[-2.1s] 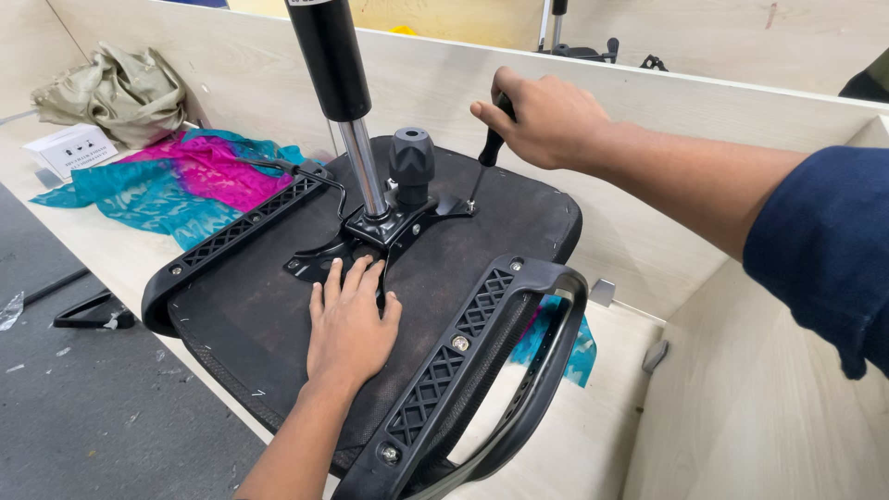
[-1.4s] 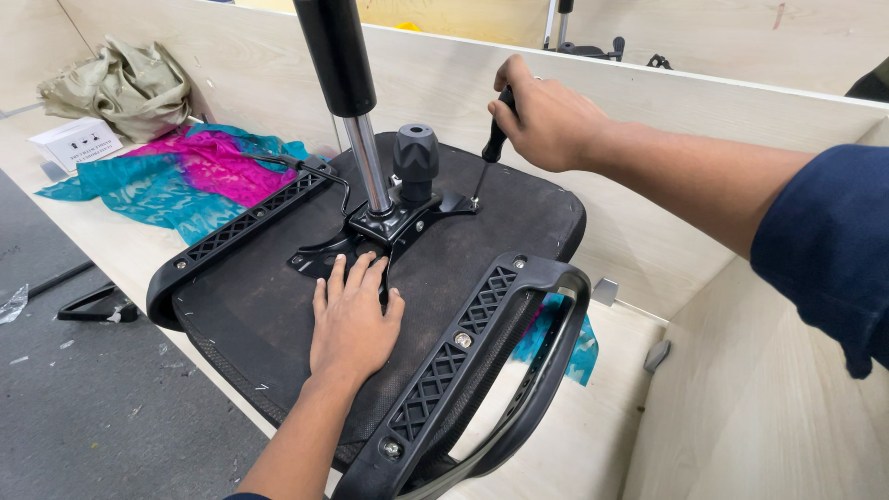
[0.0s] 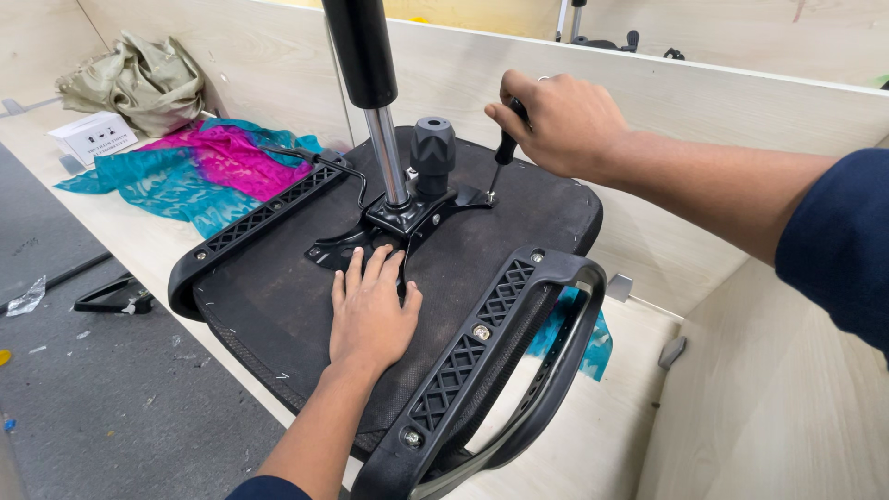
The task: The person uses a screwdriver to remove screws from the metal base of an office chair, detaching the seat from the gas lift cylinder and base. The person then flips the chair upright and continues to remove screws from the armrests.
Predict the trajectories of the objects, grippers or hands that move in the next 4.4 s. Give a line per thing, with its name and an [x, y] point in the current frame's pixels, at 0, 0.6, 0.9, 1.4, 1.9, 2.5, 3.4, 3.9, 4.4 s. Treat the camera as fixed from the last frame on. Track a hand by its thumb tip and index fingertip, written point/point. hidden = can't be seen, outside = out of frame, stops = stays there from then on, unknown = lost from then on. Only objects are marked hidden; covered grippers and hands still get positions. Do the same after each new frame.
right hand: [498, 112]/[521, 114] [506, 97]/[511, 80] [514, 102]/[527, 102] [504, 105]/[510, 93] [509, 97]/[516, 85] [499, 112]/[524, 101] [507, 109]/[537, 105] [511, 108]/[532, 107] [518, 98]/[529, 102]

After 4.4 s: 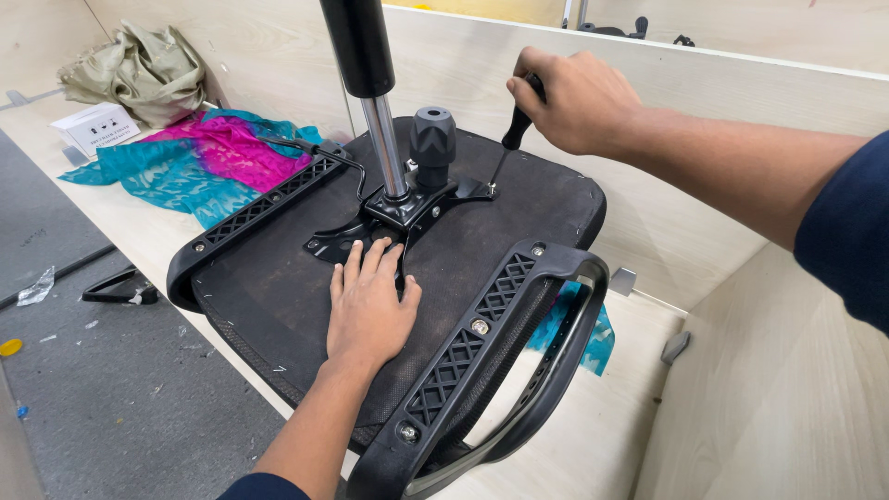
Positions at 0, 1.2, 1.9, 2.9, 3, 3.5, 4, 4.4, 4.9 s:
right hand: [519, 87]/[530, 91] [523, 83]/[541, 89] [522, 84]/[532, 69] [520, 85]/[538, 84] [525, 83]/[537, 83] [516, 85]/[521, 81] [510, 82]/[520, 64] stops

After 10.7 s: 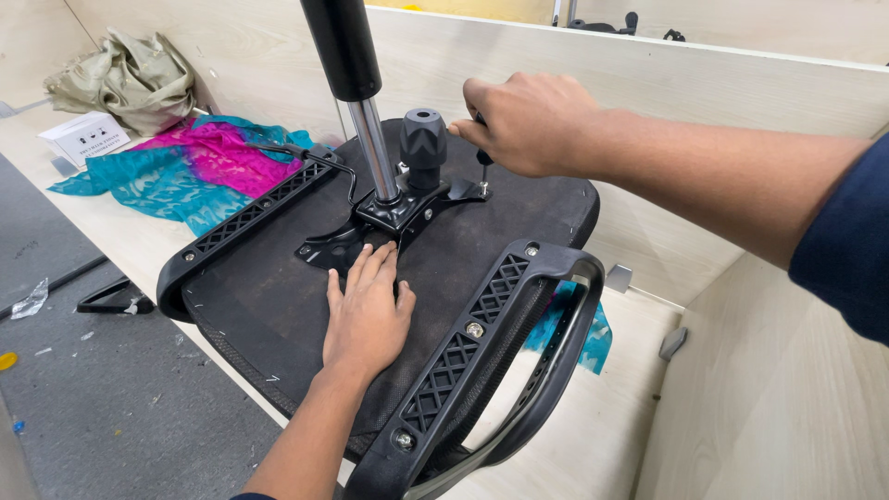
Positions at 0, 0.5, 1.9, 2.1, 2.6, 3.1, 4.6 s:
black-handled screwdriver: [483, 150] [488, 151] [504, 141] [505, 139] [505, 137] [505, 140] [503, 147]
left hand: [403, 285]/[389, 247] [404, 285]/[390, 249] [406, 285]/[391, 248] [406, 285]/[391, 249] [408, 285]/[392, 247] [409, 285]/[393, 248] [416, 262]/[399, 255]
right hand: [462, 127]/[492, 120] [474, 120]/[499, 111] [497, 110]/[519, 82] [497, 108]/[519, 81] [500, 103]/[518, 74] [498, 97]/[523, 78] [492, 104]/[515, 94]

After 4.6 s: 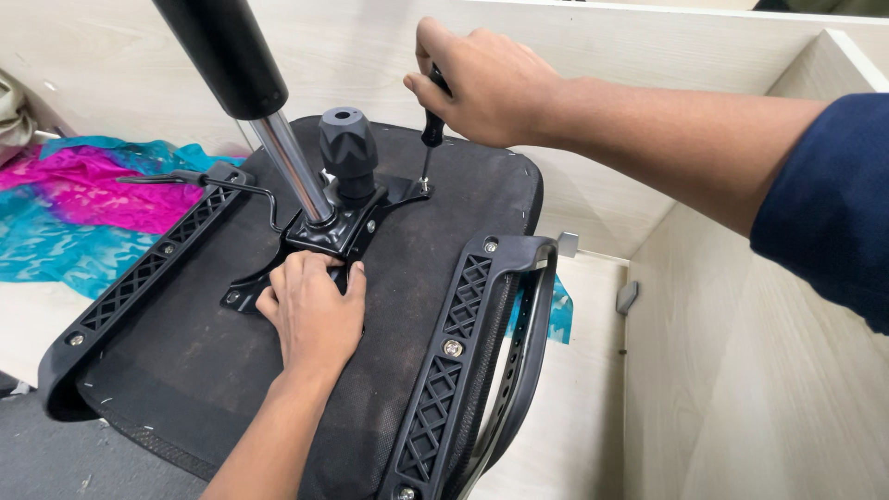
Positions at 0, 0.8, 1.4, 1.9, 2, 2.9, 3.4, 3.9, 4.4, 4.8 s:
black-handled screwdriver: [433, 129] [439, 124] [434, 129] [432, 126] [434, 124] [435, 130] [466, 148] [480, 145] [508, 156] [517, 169]
left hand: [360, 270]/[338, 265] [353, 270]/[337, 262] [352, 270]/[338, 260] [353, 271]/[338, 258] [353, 270]/[338, 258] [356, 274]/[329, 252] [335, 263]/[325, 244] [414, 226]/[414, 200] [416, 199]/[412, 161] [408, 185]/[415, 177]
right hand: [414, 82]/[436, 68] [430, 79]/[454, 58] [433, 101]/[443, 71] [428, 98]/[435, 65] [434, 95]/[439, 60] [437, 121]/[438, 84] [489, 161]/[498, 128] [516, 139]/[536, 137] [541, 155]/[565, 155] [538, 179]/[570, 172]

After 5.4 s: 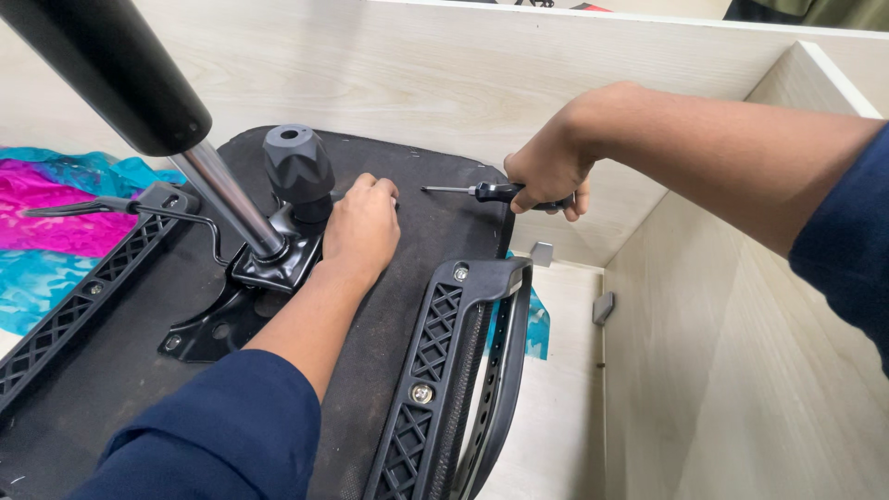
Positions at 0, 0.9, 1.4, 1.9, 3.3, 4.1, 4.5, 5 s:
right hand: [514, 206]/[547, 203] [504, 217]/[541, 213] [507, 220]/[544, 218] [509, 223]/[545, 218] [514, 228]/[549, 209] stops

